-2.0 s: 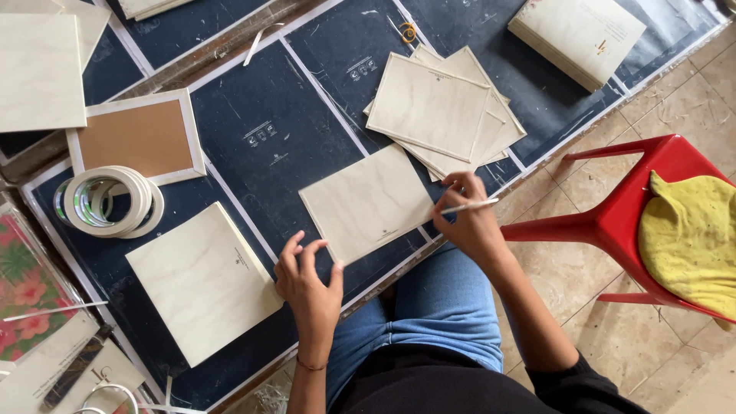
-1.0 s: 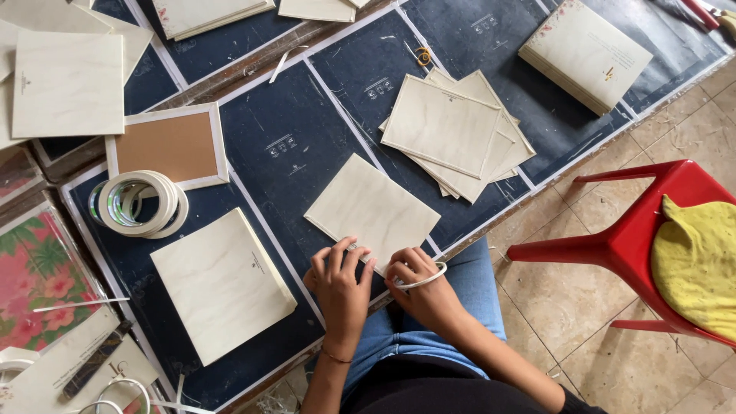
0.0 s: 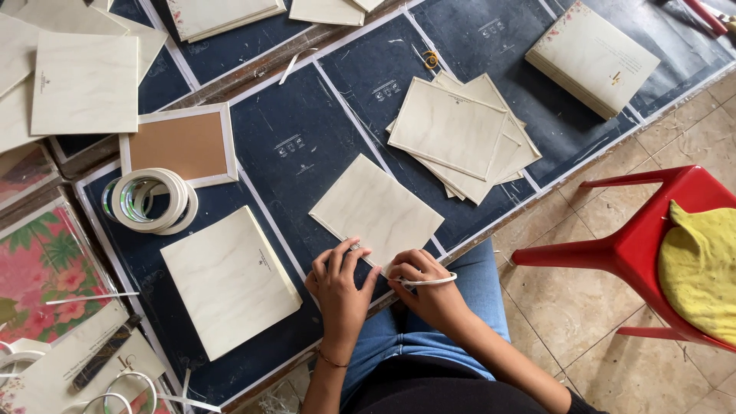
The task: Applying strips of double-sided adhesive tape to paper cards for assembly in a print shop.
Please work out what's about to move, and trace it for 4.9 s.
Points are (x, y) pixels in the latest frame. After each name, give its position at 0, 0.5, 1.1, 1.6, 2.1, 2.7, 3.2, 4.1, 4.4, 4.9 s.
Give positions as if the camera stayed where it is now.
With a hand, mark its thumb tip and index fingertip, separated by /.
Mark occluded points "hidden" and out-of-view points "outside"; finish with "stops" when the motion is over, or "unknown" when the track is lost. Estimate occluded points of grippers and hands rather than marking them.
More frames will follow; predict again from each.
thin double-sided tape roll: (429, 279) (428, 280) (419, 293) (426, 301) (424, 295) (426, 288) (422, 277) (469, 221) (453, 229) (449, 254)
left hand: (377, 268)/(370, 254) (375, 269)/(369, 255) (369, 275)/(365, 265) (373, 280)/(364, 265) (374, 281)/(363, 266) (376, 289)/(364, 266) (380, 288)/(363, 267) (378, 291)/(365, 272) (353, 272)/(340, 251) (388, 260)/(372, 249)
right hand: (390, 279)/(394, 276) (389, 278)/(394, 277) (376, 290)/(370, 273) (386, 291)/(388, 290) (389, 291)/(386, 277) (388, 282)/(390, 279) (383, 279)/(385, 277) (434, 234)/(438, 229) (430, 257)/(435, 253) (419, 269)/(426, 269)

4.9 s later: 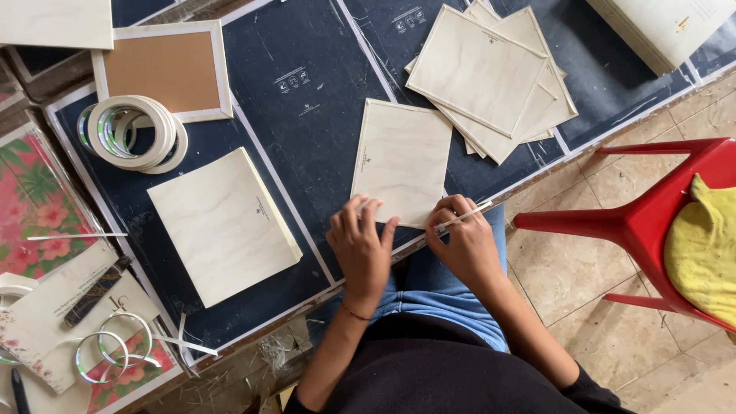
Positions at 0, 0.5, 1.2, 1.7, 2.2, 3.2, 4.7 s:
cream marbled card: (401, 163) (388, 187) (384, 189) (381, 180) (383, 188) (383, 186) (399, 162)
thin double-sided tape roll: (463, 215) (491, 195) (471, 243) (455, 276) (444, 295) (488, 187) (435, 245)
left hand: (397, 217)/(381, 204) (410, 255)/(401, 240) (429, 233)/(430, 196) (415, 214)/(426, 185) (398, 217)/(406, 199) (388, 260)/(380, 225) (377, 220)/(372, 210)
right hand: (429, 228)/(436, 230) (459, 200)/(464, 204) (435, 233)/(441, 237) (412, 277)/(422, 284) (400, 319)/(408, 316) (454, 210)/(458, 206) (396, 246)/(398, 221)

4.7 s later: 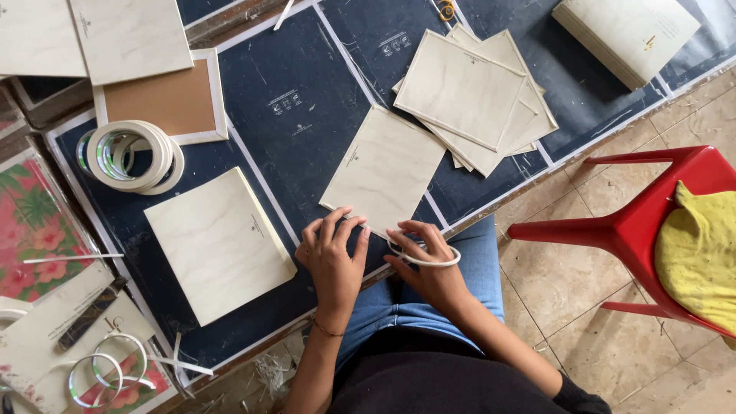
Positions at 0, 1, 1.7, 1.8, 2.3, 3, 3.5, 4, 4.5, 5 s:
cream marbled card: (383, 174) (392, 187) (396, 190) (396, 190) (396, 190) (396, 190) (396, 190) (389, 179) (378, 190) (378, 190)
thin double-sided tape roll: (425, 254) (409, 265) (403, 277) (409, 273) (427, 274) (427, 249) (451, 277) (455, 273) (445, 287) (454, 286)
left hand: (368, 231)/(364, 222) (371, 233)/(362, 226) (382, 261)/(380, 263) (390, 262)/(383, 264) (416, 266)/(404, 257) (415, 285)/(403, 248) (371, 238)/(369, 208) (364, 216)/(343, 186) (370, 228)/(357, 214) (374, 250)/(359, 224)
right hand: (388, 256)/(389, 232) (402, 250)/(420, 208) (393, 251)/(398, 243) (400, 256)/(411, 236) (396, 309)/(419, 259) (404, 296)/(401, 228) (400, 243)/(392, 223) (410, 264)/(410, 255) (398, 258)/(392, 247) (397, 266)/(399, 261)

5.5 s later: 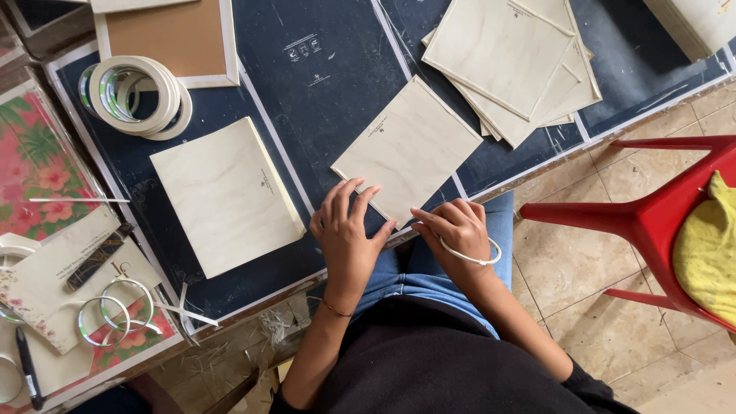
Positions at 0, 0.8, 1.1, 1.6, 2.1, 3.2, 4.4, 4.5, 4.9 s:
cream marbled card: (406, 153) (407, 153) (406, 152) (393, 163) (392, 163) (388, 158) (445, 154) (495, 89) (497, 44)
thin double-sided tape roll: (470, 250) (464, 228) (460, 219) (448, 231) (518, 178) (498, 189) (555, 209) (592, 175) (573, 169)
cream marbled card: (225, 198) (225, 198) (225, 198) (225, 198) (225, 198) (225, 198) (225, 198) (225, 198) (257, 209)
left hand: (395, 223)/(378, 189) (397, 228)/(378, 191) (402, 225)/(377, 191) (364, 232)/(340, 186) (365, 233)/(340, 185) (448, 187)/(446, 142) (384, 233)/(364, 184) (324, 225)/(280, 184) (295, 269)/(289, 238)
right hand: (417, 225)/(413, 215) (409, 222)/(415, 216) (406, 222)/(416, 214) (397, 204)/(391, 196) (468, 178)/(474, 174) (456, 185)/(464, 183) (503, 183)/(530, 169) (543, 143)/(585, 133) (528, 129)/(573, 110)

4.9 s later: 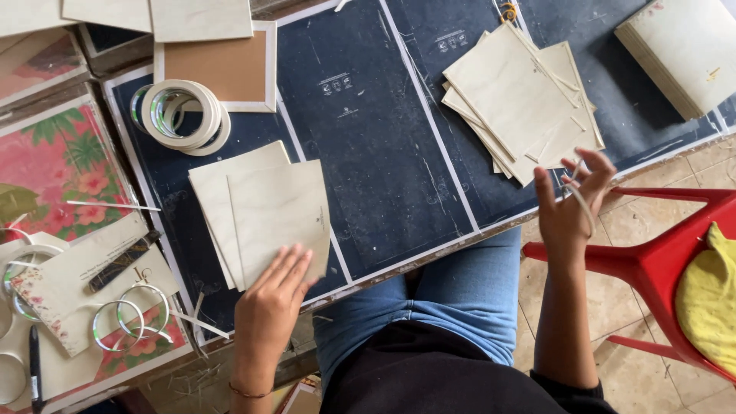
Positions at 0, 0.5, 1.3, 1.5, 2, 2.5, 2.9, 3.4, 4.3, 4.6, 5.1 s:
thin double-sided tape roll: (581, 207) (529, 232) (498, 235) (495, 232) (493, 230) (495, 231) (495, 233) outside (618, 66) (537, 168) (488, 219)
cream marbled card: (279, 225) (401, 194) (408, 192) stops
left hand: (313, 284)/(311, 254) (436, 236)/(433, 227) (453, 242)/(441, 222) (454, 244)/(439, 221) (447, 245)/(439, 219) (449, 245)/(439, 221) (447, 247)/(439, 221) (452, 246)/(443, 220) stops
right hand: (540, 169)/(581, 154) (486, 202)/(504, 186) (459, 223)/(464, 203) (456, 218)/(462, 202) (456, 213)/(463, 201) (456, 209)/(463, 203) (456, 209)/(462, 206) outside (569, 59)/(599, 20) (485, 156)/(497, 120) (441, 203)/(442, 188)

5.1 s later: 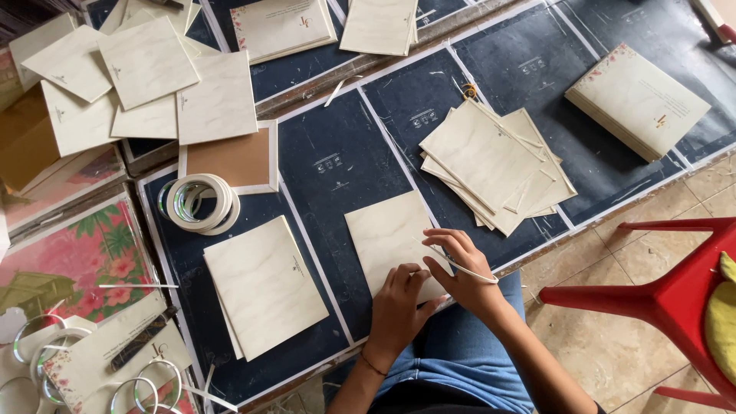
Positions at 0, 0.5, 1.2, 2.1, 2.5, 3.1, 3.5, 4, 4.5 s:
thin double-sided tape roll: (470, 270) (480, 281) (435, 309) (499, 279) (476, 300) (457, 317) (451, 297) (466, 281) (523, 224)
cream marbled card: (398, 252) (393, 249) (395, 248) (396, 246) (411, 239) stops
left hand: (446, 296)/(429, 275) (441, 295)/(423, 273) (377, 309)/(375, 300) (386, 314)/(380, 299) (387, 292)/(370, 274) (405, 299)/(393, 280) (407, 305)/(392, 281) stops
right hand: (426, 259)/(425, 245) (436, 263)/(435, 261) (392, 315)/(399, 310) (453, 280)/(461, 277) (446, 296)/(452, 296) (416, 301)/(415, 294) (409, 292)/(420, 292) (422, 279)/(428, 275) (481, 230)/(486, 227)

